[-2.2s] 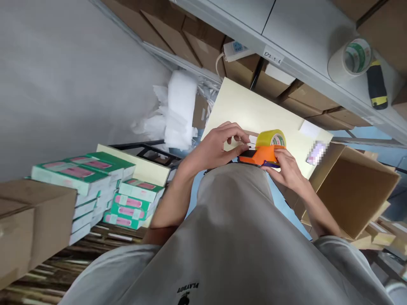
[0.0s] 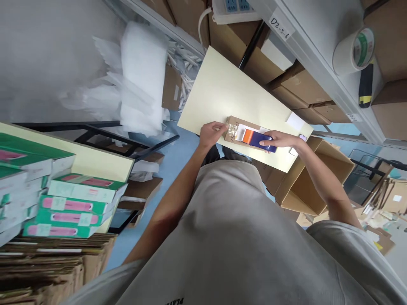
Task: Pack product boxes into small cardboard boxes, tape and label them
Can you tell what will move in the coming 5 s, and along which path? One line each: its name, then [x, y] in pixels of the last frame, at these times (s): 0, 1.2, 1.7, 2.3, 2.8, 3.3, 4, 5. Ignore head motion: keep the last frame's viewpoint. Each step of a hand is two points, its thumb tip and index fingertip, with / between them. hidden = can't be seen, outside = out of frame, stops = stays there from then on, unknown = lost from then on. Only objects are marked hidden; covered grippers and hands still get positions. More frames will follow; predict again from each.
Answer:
orange and blue tape dispenser: [258, 139] [287, 150] [276, 147] [271, 137] [271, 139] [271, 139] [271, 139] [271, 135]
small cardboard box with white labels: [245, 132] [245, 132] [245, 132] [245, 132] [236, 123] [233, 122] [238, 117] [229, 105]
left hand: [227, 125]/[224, 127] [226, 128]/[222, 126] [226, 128]/[222, 126] [210, 118]/[206, 116] [218, 118]/[214, 114] [224, 118]/[217, 115] [211, 117]/[215, 112] [235, 135]/[237, 134]
right hand: [257, 146]/[263, 147] [283, 156]/[285, 155] [272, 151]/[274, 151] [266, 141]/[267, 138] [254, 134]/[256, 131] [252, 128]/[254, 126] [247, 140]/[246, 141] [264, 137]/[266, 134]

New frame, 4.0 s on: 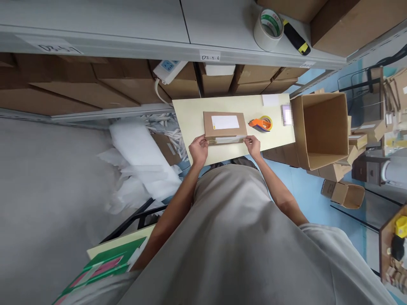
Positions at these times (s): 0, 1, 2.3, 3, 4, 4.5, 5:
orange and blue tape dispenser: [261, 124] [259, 120] [262, 140] [271, 144] [265, 140] [254, 131] [252, 129]
small cardboard box with white labels: [225, 127] [212, 123] stops
left hand: [207, 142]/[207, 136] [233, 141]/[234, 139] [254, 145]/[245, 140] [266, 152]/[261, 152] [241, 151]/[238, 153] [226, 140]/[225, 143] [222, 133]/[221, 137]
right hand: [244, 138]/[244, 139] [254, 126]/[254, 123] [263, 148]/[257, 141] [271, 150]/[266, 149] [268, 147]/[268, 143] [255, 138]/[256, 133] [253, 135]/[254, 131]

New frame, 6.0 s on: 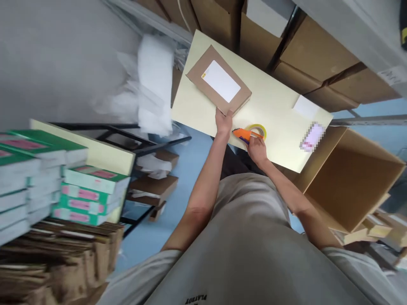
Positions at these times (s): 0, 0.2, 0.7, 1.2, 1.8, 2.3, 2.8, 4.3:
orange and blue tape dispenser: [250, 134] [241, 137] [260, 145] [267, 104] [232, 128] [273, 135] [263, 112] [255, 120]
small cardboard box with white labels: [219, 82] [219, 85] [220, 88] [224, 87] [226, 101] [228, 102] [227, 105] [217, 103]
left hand: [233, 104]/[227, 101] [225, 103]/[219, 101] [227, 102]/[217, 98] [228, 105]/[219, 99] [216, 95]/[211, 79] [222, 96]/[216, 81] [221, 97]/[219, 83] [235, 127]/[232, 105]
right hand: [245, 143]/[248, 140] [238, 146]/[240, 141] [255, 151]/[258, 148] [265, 111]/[265, 109] [235, 135]/[232, 132] [268, 142]/[270, 135] [265, 120]/[262, 113] [253, 129]/[252, 120]

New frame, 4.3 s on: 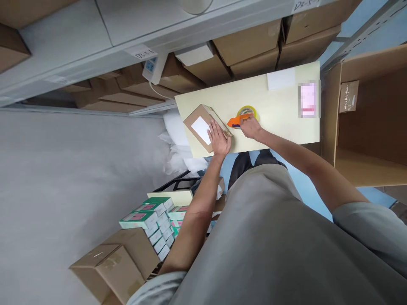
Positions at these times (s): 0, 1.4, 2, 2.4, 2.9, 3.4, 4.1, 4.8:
orange and blue tape dispenser: [242, 119] [215, 108] [200, 93] outside outside hidden hidden outside
small cardboard box with white labels: [207, 128] [197, 134] [197, 134] [197, 134] [203, 129] [208, 132] [214, 134] [226, 135]
left hand: [229, 137]/[217, 122] [214, 136]/[208, 116] [213, 134]/[186, 111] [170, 61]/outside [198, 125]/[181, 112] unknown
right hand: [245, 127]/[241, 121] [211, 122]/[222, 112] [200, 113]/[203, 107] [111, 13]/outside [138, 48]/[130, 1] [230, 143]/[231, 139] [228, 129]/[233, 123] [242, 145]/[243, 135]

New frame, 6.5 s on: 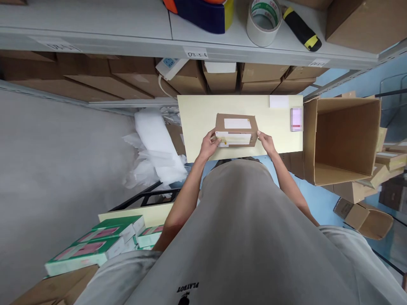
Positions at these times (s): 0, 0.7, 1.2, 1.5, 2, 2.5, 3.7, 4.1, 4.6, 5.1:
white adhesive label: [279, 102] [279, 102] [279, 102] [279, 102] [279, 102] [276, 101] [262, 96] [263, 100] [272, 94] [261, 113]
left hand: [221, 139]/[219, 129] [222, 143]/[221, 136] [223, 136]/[223, 134] [228, 126]/[222, 119] [262, 109]/[261, 103] [266, 108]/[266, 106] [257, 91]/[253, 98] [257, 97]/[255, 101] [260, 95]/[254, 104] [252, 112]/[243, 121]
right hand: [257, 130]/[252, 134] [253, 135]/[251, 134] [256, 129]/[257, 127] [272, 120]/[269, 121] [280, 101]/[280, 102] [280, 104]/[279, 102] [265, 95]/[266, 101] [265, 95]/[266, 100] [264, 100]/[268, 101] [268, 94]/[266, 106]

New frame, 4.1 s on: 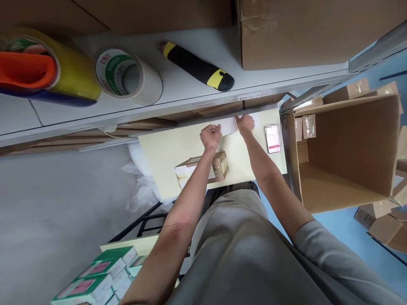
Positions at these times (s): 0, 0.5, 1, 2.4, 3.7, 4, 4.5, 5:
white adhesive label: [226, 127] [211, 140] [187, 177] [23, 304] [46, 292] [88, 242] [28, 259] outside
label backing paper: hidden hidden hidden hidden hidden [153, 204] [146, 194] [79, 195]
left hand: [219, 124]/[218, 129] [203, 139]/[202, 145] [162, 189]/[172, 187] [94, 267]/[104, 250] [71, 277]/[107, 248] [75, 235]/[114, 214] [19, 264]/[55, 247] [10, 275]/[49, 250]
right hand: [235, 115]/[240, 118] [234, 121]/[241, 120] [213, 134]/[221, 142] [66, 300]/[108, 259] [118, 252]/[137, 243] [158, 216]/[174, 210] [138, 192]/[153, 189] [63, 189]/[79, 192]

